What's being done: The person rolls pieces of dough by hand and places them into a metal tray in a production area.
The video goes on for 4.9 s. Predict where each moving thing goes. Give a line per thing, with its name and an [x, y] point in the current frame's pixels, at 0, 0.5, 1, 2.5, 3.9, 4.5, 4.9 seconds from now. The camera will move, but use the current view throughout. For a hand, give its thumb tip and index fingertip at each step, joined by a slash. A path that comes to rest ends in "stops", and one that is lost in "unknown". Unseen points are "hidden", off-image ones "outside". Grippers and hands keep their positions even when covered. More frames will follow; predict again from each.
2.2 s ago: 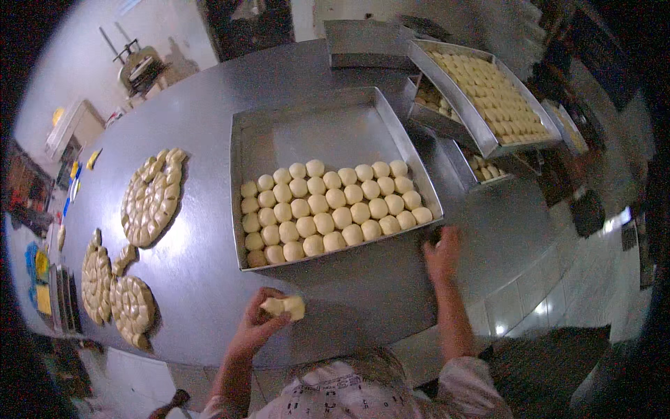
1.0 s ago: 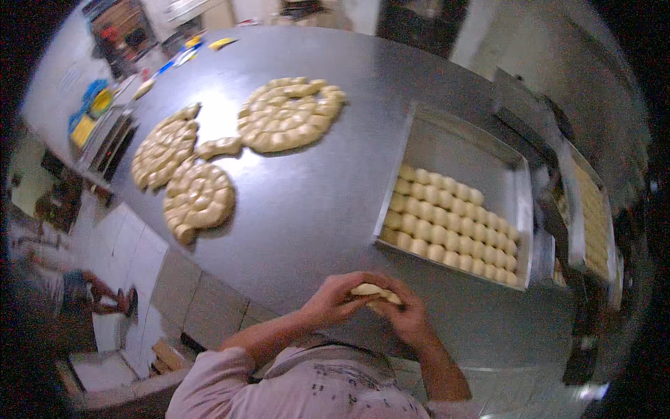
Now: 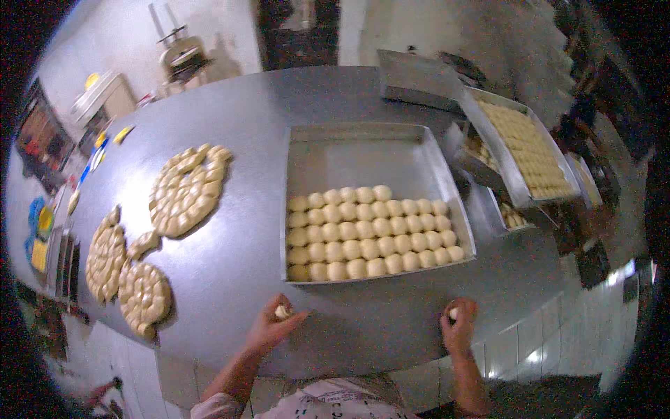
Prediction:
pale dough ball: [454, 313] [472, 289] [426, 179] [397, 192] stops
pale dough ball: [282, 312] [318, 312] [279, 319] [484, 277] [412, 192] stops
pale dough ball: hidden hidden hidden [188, 332] [366, 333] [484, 292] [496, 276]
pale dough ball: hidden hidden hidden [183, 322] [282, 317] [261, 290] [294, 300]
left hand: [303, 318]/[292, 312] [334, 313]/[322, 314] [299, 321]/[290, 312] [204, 308]/[192, 295] [276, 317]/[279, 307] [285, 301]/[275, 285] [305, 302]/[300, 289]
right hand: [452, 303]/[461, 296] [469, 290]/[476, 282] [464, 177]/[471, 175] [475, 279]/[484, 277] [372, 339]/[369, 327] [479, 286]/[491, 281] [492, 273]/[499, 270]

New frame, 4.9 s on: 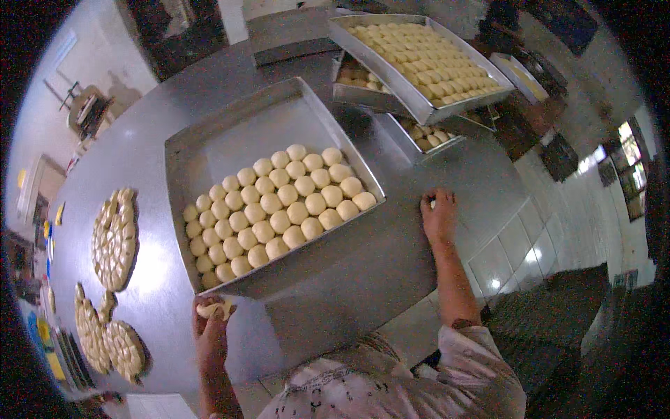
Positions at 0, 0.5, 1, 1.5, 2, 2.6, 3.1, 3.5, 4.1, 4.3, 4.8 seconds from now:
pale dough ball: [433, 203] [363, 101] [303, 148] stops
pale dough ball: [215, 310] [216, 325] [270, 312] [391, 258] [433, 229] [420, 232] [318, 145] stops
pale dough ball: hidden hidden hidden hidden [144, 349] [157, 331] [185, 349] [345, 301] [380, 231] [417, 244] [390, 234]
pale dough ball: hidden hidden hidden hidden hidden hidden hidden hidden [138, 357] [190, 354] [220, 332]
left hand: [218, 311]/[210, 299] [224, 324]/[215, 325] [226, 332]/[244, 325] [146, 351]/[127, 348] [153, 353]/[135, 344] [151, 332]/[144, 320] [186, 337]/[184, 338] [190, 356]/[184, 343] [144, 364]/[133, 354] [187, 361]/[180, 354] [223, 325]/[216, 328]
right hand: [425, 203]/[433, 197] [366, 96]/[368, 83] [249, 322]/[241, 308] [365, 270]/[375, 253] [411, 234]/[424, 216] [410, 238]/[412, 223] [304, 152]/[300, 148] [342, 305]/[338, 289] [370, 228]/[383, 215] [407, 240]/[416, 229] [387, 232]/[392, 223]

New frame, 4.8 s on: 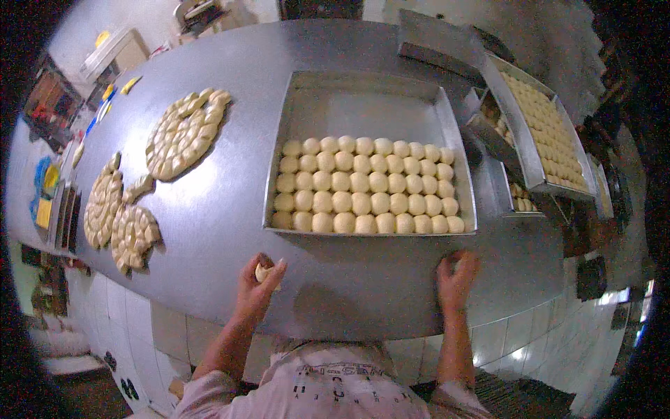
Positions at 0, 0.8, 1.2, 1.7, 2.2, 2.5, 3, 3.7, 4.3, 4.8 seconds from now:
pale dough ball: [456, 267] [413, 97] [297, 134] stops
pale dough ball: [265, 273] [217, 278] [244, 266] [452, 260] [460, 292] [449, 290] [480, 275] [314, 130] stops
pale dough ball: hidden hidden hidden hidden [140, 297] [171, 274] [221, 246] [211, 267] [459, 298] [487, 255]
pale dough ball: hidden hidden hidden hidden [134, 287] [167, 257] [207, 243] [183, 268] [255, 260] [303, 276]
left hand: [278, 270]/[268, 268] [204, 263]/[210, 266] [212, 270]/[239, 271] [126, 264]/[117, 265] [126, 280]/[131, 282] [159, 255]/[167, 247] [210, 252]/[209, 236] [192, 273]/[186, 260] [262, 260]/[262, 255] [322, 291]/[311, 277]
right hand: [455, 264]/[463, 258] [403, 92]/[418, 84] [233, 273]/[227, 256] [446, 262]/[462, 254] [456, 284]/[466, 280] [449, 277]/[459, 273] [473, 269]/[483, 265] [321, 116]/[328, 108] [454, 293]/[463, 281] [475, 256]/[484, 254]

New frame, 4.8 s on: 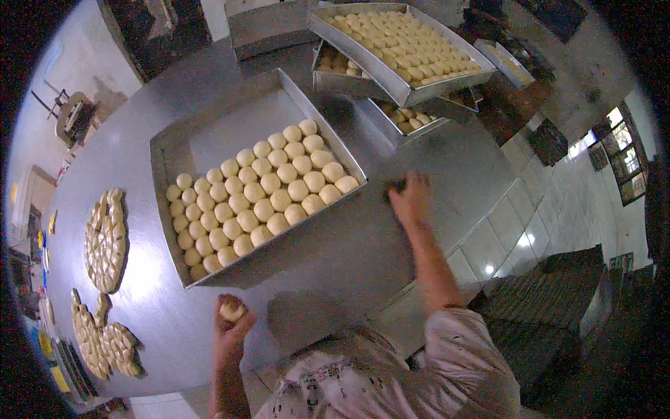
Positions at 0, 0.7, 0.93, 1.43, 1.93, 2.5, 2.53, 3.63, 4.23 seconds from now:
pale dough ball: [403, 189] [407, 188] [276, 81] [194, 174] stops
pale dough ball: [232, 311] [192, 339] [200, 345] [236, 325] [377, 212] [407, 212] [406, 202] [208, 160] [208, 164]
pale dough ball: hidden hidden hidden hidden [125, 335] [163, 327] [163, 325] [173, 359] [392, 214]
left hand: [255, 315]/[239, 309] [200, 333]/[191, 335] [204, 338]/[195, 346] [203, 348]/[217, 338] [132, 340]/[121, 336] [152, 324]/[154, 322] [156, 318]/[156, 317] [165, 349]/[169, 352] [130, 382]/[132, 385]
right hand: [390, 197]/[398, 190] [405, 190]/[408, 172] [279, 69]/[288, 62] [217, 338]/[206, 326] [360, 218]/[370, 208] [390, 212]/[397, 202] [398, 198]/[406, 190] [193, 159]/[195, 154] [393, 219]/[397, 202]

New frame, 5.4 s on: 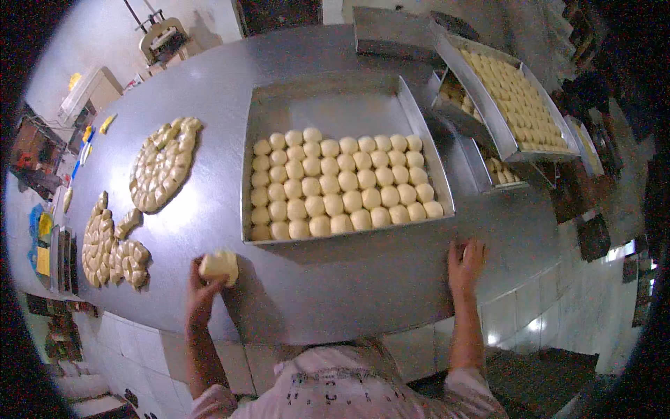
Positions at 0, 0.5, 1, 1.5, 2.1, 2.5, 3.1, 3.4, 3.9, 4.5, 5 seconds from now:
pale dough ball: [464, 251] [431, 96] [327, 133] stops
pale dough ball: [229, 272] [230, 271] [282, 289] [453, 237] [483, 242] [483, 231] [370, 119] [344, 130] stops
pale dough ball: [220, 263] [213, 274] [253, 287] [286, 289] [299, 290] [303, 293] [236, 290] [246, 289] [457, 262] [444, 267] [494, 237]
pale dough ball: [208, 267] [196, 279] [224, 284] [270, 281] [283, 287] [288, 290] [213, 290] [217, 291] [219, 267] [276, 271] [278, 275]
left hand: [224, 279]/[207, 257] [211, 286]/[194, 272] [235, 293]/[224, 276] [284, 301]/[275, 273] [296, 298]/[291, 282] [296, 302]/[291, 284] [224, 299]/[215, 278] [225, 301]/[219, 279] [233, 266]/[222, 263] [283, 276]/[277, 260] [294, 282]/[280, 270]
right hand: [462, 250]/[473, 237] [443, 91]/[448, 88] [272, 298]/[266, 277] [438, 239]/[450, 230] [479, 233]/[489, 231] [477, 230]/[486, 224] [382, 117]/[389, 110] [244, 269]/[238, 235] [461, 247]/[474, 237] [432, 265]/[445, 250] [483, 238]/[491, 230]

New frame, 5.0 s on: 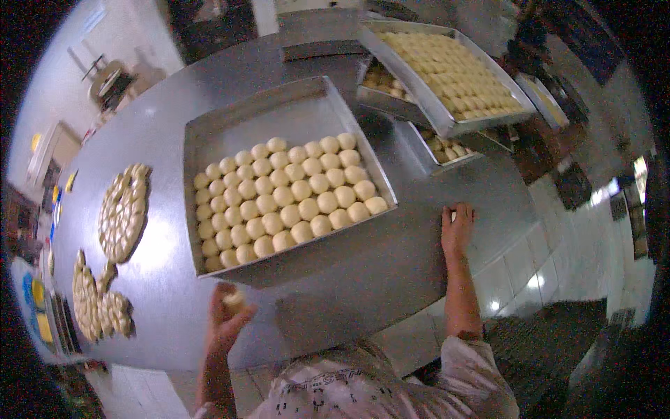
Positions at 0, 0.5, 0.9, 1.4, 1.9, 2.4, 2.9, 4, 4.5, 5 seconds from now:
pale dough ball: [454, 216] [411, 99] [287, 142] stops
pale dough ball: [233, 302] [191, 329] [221, 310] [435, 231] [409, 249] [454, 227] [424, 121] [307, 136] stops
pale dough piece: hidden hidden hidden [127, 325] [131, 331] [162, 312] [180, 326] [414, 261] [443, 252] [428, 219]
pale dough piece: hidden hidden hidden hidden hidden hidden hidden [120, 318] [160, 341] [196, 307]
left hand: [249, 306]/[235, 297] [203, 321]/[190, 324] [198, 321]/[218, 315] [135, 328]/[117, 323] [137, 333]/[131, 329] [163, 301]/[157, 308] [185, 324]/[177, 319] [133, 315]/[112, 309] [162, 337]/[158, 335] [196, 299]/[197, 300]
right hand: [441, 220]/[449, 211] [409, 92]/[416, 87] [203, 302]/[191, 288] [427, 228]/[442, 218] [394, 252]/[406, 239] [435, 231]/[445, 222] [435, 115]/[434, 106] [408, 260]/[424, 244] [439, 244]/[450, 236] [423, 222]/[430, 216]

